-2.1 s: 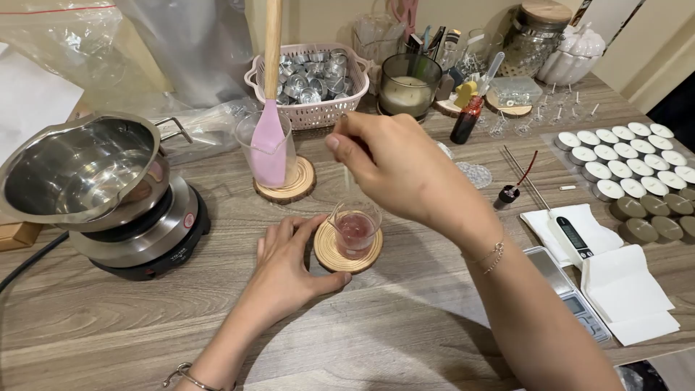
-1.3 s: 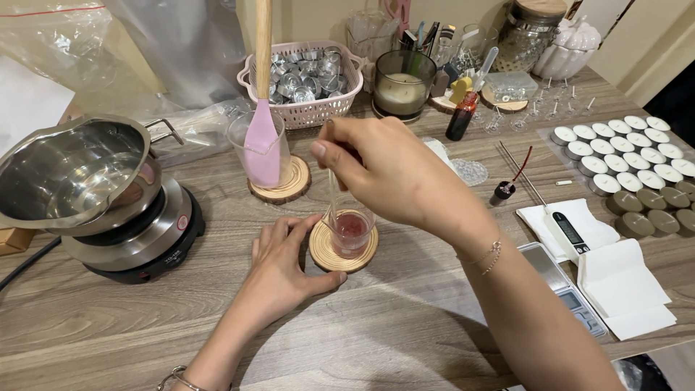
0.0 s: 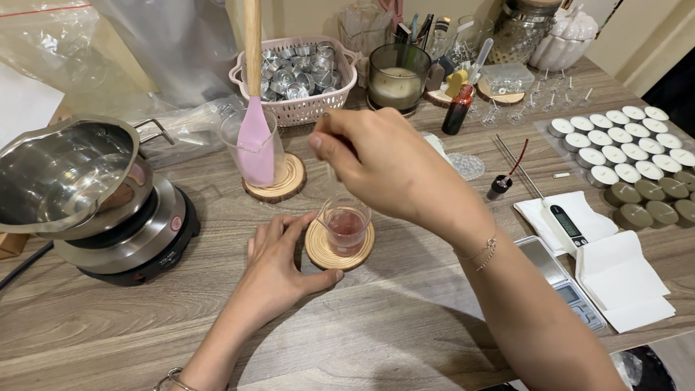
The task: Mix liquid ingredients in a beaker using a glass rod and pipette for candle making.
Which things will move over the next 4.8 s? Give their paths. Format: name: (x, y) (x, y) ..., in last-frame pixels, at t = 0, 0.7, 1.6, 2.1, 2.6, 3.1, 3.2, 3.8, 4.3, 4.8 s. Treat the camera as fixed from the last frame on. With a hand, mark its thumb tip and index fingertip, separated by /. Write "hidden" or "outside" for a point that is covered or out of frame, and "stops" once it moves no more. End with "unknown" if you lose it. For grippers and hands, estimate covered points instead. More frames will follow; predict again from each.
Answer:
glass stirring rod: (331, 174) (343, 175) (363, 133) (359, 136) (359, 137) (347, 155) (332, 161) (335, 181) hidden hidden
right hand: (314, 138)/(325, 142) (321, 137)/(337, 150) (363, 84)/(367, 109) (361, 90)/(362, 114) (358, 94)/(361, 117) (339, 124)/(344, 138) (322, 134)/(328, 142) (313, 143)/(331, 159) (322, 131)/(331, 145) (329, 126)/(332, 135)

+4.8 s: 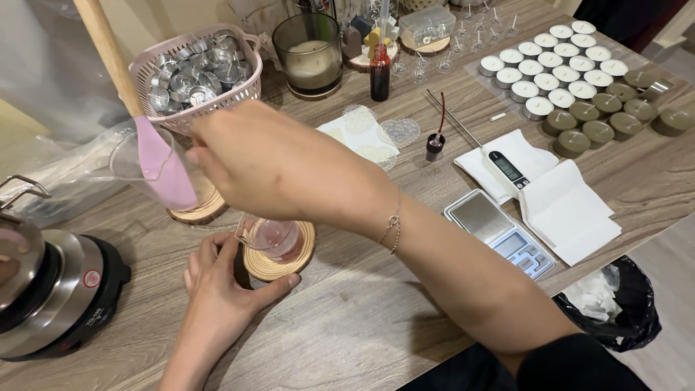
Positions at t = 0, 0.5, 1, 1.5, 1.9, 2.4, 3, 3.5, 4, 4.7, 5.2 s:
small glass beaker with red liquid: (274, 236) (274, 236) (274, 236) (274, 236) (264, 238) (263, 239) (262, 237) (242, 235) (111, 167) (1, 99) outside
glass stirring rod: hidden hidden hidden (236, 212) (239, 209) (240, 209) (241, 210) (203, 179) outside hidden hidden
left hand: (294, 283)/(243, 237) (292, 284)/(246, 235) (299, 288)/(246, 232) (276, 265)/(230, 215) (273, 261)/(243, 220) (273, 261)/(241, 218) (277, 258)/(242, 214) (251, 244)/(217, 206) (56, 156)/(52, 96) outside unknown
right hand: (194, 155)/(211, 159) (172, 128)/(195, 130) (174, 161)/(198, 168) (179, 164)/(208, 164) (176, 166)/(204, 166) (173, 168)/(196, 166) (174, 163)/(196, 157) (147, 136)/(182, 143) unknown

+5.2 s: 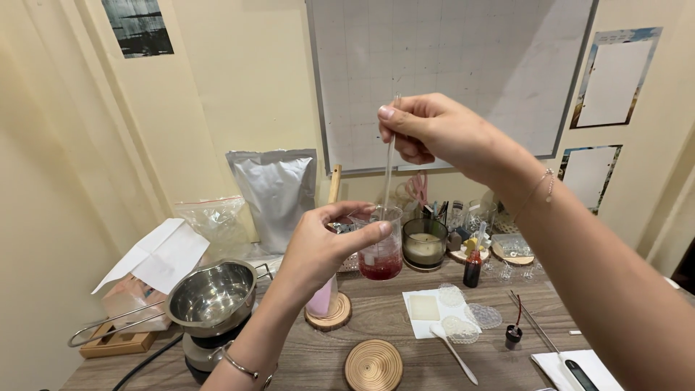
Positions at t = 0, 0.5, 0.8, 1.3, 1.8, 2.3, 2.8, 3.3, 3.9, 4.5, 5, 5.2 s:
small glass beaker with red liquid: (379, 243) (380, 252) (372, 258) (361, 268) (370, 270) (383, 274) (391, 286) (387, 287) stops
glass stirring rod: (390, 163) (382, 172) (375, 188) (381, 199) (383, 197) (383, 200) (398, 209) (400, 211) (394, 204) (397, 203) (385, 198) (389, 203)
left hand: (383, 229)/(372, 211) (384, 239)/(369, 218) (373, 247)/(361, 225) (364, 259)/(354, 238) (377, 262)/(362, 237) (388, 266)/(373, 242) (396, 278)/(381, 251) (394, 278)/(378, 251) stops
right hand: (382, 110)/(390, 143) (371, 119)/(379, 150) (371, 133)/(378, 164) (372, 138)/(382, 170) (372, 145)/(380, 177) (371, 149)/(380, 178) (377, 156)/(391, 184) (379, 153)/(393, 185) (378, 148)/(390, 179) (377, 150)/(392, 183) (375, 143)/(384, 174) (372, 152)/(386, 185)

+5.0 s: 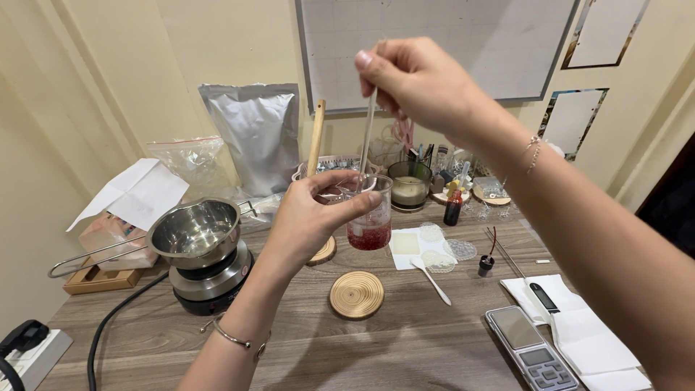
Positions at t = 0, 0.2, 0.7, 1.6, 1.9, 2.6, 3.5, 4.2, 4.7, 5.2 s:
glass stirring rod: (369, 122) (373, 126) (382, 105) (376, 109) (378, 125) (370, 124) (368, 130) (376, 131) (391, 120) (390, 140)
left hand: (373, 201)/(357, 181) (373, 201)/(358, 181) (373, 201)/(357, 182) (372, 200)/(359, 183) (373, 203)/(359, 183) (372, 202)/(359, 182) (373, 205)/(357, 186) (374, 206)/(363, 187) (379, 213)/(364, 193) (384, 216)/(368, 194)
right hand: (360, 59)/(368, 96) (357, 69)/(370, 108) (373, 30)/(382, 73) (364, 37)/(375, 80) (354, 66)/(370, 104) (348, 65)/(364, 102) (351, 71)/(365, 110) (362, 74)/(373, 111) (385, 49)/(391, 89) (373, 84)/(385, 120)

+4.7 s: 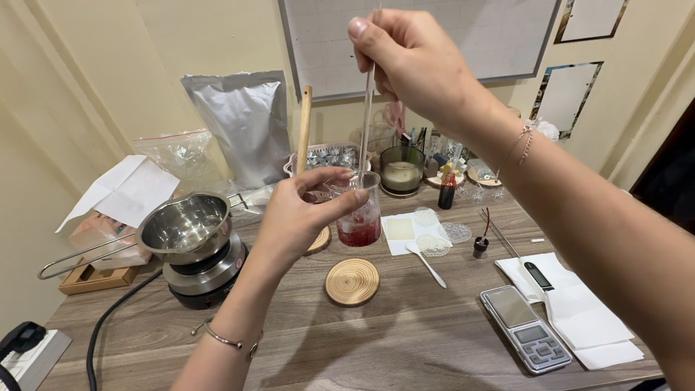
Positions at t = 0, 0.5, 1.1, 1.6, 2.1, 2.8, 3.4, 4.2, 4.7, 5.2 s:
small glass beaker with red liquid: (357, 211) (361, 211) (355, 218) (357, 229) (361, 231) (356, 261) (351, 271) stops
glass stirring rod: (368, 100) (369, 122) (377, 94) (377, 97) (381, 99) (372, 165) (355, 200) (364, 200) (363, 204) (361, 212)
left hand: (361, 198)/(348, 179) (366, 201)/(352, 180) (358, 210)/(346, 186) (361, 225)/(349, 194) (365, 226)/(353, 197) (365, 268)/(344, 236) (357, 279)/(341, 249) (365, 283)/(333, 237) (312, 257)/(314, 231) (314, 257)/(316, 236)
right hand: (356, 22)/(367, 66) (347, 62)/(363, 101) outside/(385, 44) outside/(391, 35) outside/(396, 41) (371, 101)/(377, 130) (348, 168)/(354, 182) (363, 167)/(368, 187) (366, 165)/(370, 186) (354, 187)/(360, 202)

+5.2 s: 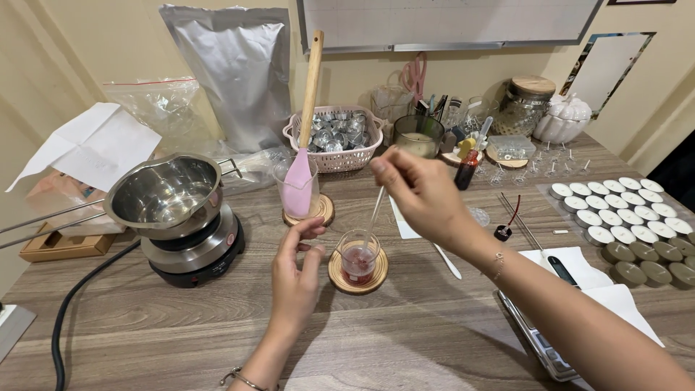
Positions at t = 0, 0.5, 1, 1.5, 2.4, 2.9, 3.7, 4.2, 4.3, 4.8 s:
glass stirring rod: (380, 199) (357, 211) (367, 211) stops
right hand: (376, 168)/(379, 187) (348, 187)/(352, 195) (360, 180)/(366, 191) (359, 180)/(367, 195) (362, 180)/(372, 199) stops

